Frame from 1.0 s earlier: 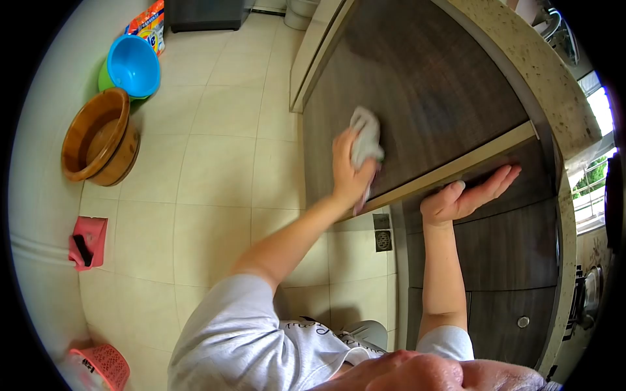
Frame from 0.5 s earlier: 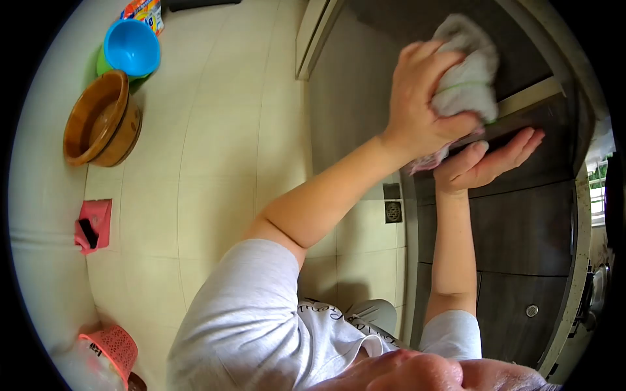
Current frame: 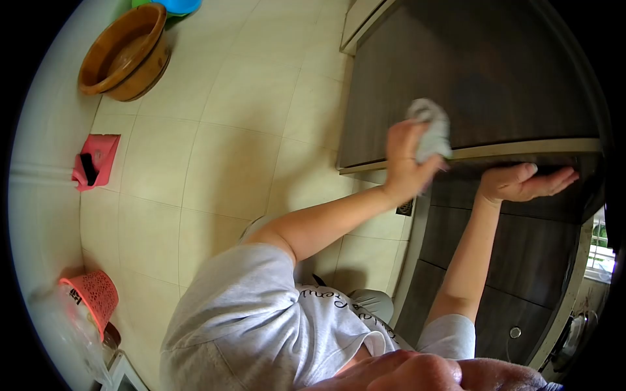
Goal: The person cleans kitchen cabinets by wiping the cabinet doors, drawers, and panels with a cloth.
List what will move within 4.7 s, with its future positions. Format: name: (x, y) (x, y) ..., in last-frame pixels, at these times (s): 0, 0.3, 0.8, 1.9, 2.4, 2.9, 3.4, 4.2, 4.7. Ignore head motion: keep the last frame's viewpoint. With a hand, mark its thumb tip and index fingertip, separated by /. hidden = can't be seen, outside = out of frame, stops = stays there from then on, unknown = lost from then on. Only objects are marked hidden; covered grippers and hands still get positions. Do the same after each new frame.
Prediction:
light gray cleaning cloth: (430, 134) (411, 114) (364, 148) (414, 140) (348, 150) (349, 130) (347, 139) (353, 126) (398, 118)
dark wood-grain cabinet door: (460, 83) (429, 80) (414, 86) (421, 94) (418, 93) (417, 91) (416, 89) (419, 92) (434, 89)
left hand: (435, 157)/(425, 123) (417, 132)/(406, 101) (373, 155)/(356, 138) (420, 163)/(408, 125) (352, 152)/(341, 140) (355, 122)/(343, 113) (353, 135)/(342, 121) (360, 114)/(347, 106) (398, 132)/(389, 105)
right hand: (534, 162)/(571, 168) (530, 159)/(571, 163) (528, 157)/(572, 155) (534, 165)/(558, 156) (534, 169)/(556, 156) (535, 169)/(554, 159) (538, 169)/(560, 159) (535, 170)/(556, 161) (536, 172)/(548, 168)

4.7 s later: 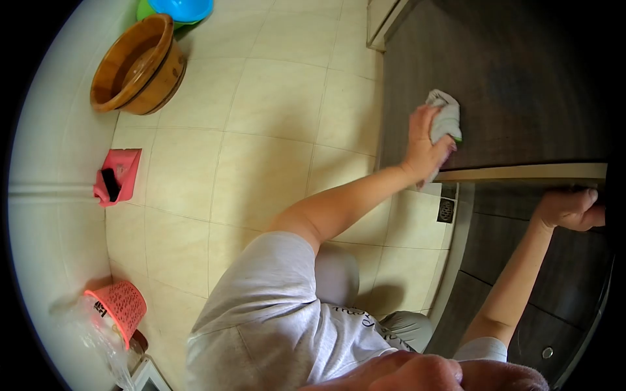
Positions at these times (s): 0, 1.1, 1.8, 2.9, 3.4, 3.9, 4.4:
light gray cleaning cloth: (443, 121) (403, 154) (436, 174) (521, 146) (525, 162) (522, 144) hidden
dark wood-grain cabinet door: (484, 88) (511, 93) (527, 93) (587, 227) (570, 229) (586, 214) (544, 23)
left hand: (444, 138)/(432, 107) (410, 150)/(397, 135) (430, 202)/(438, 171) (516, 174)/(523, 127) (534, 176)/(524, 131) (514, 170)/(525, 128) unknown

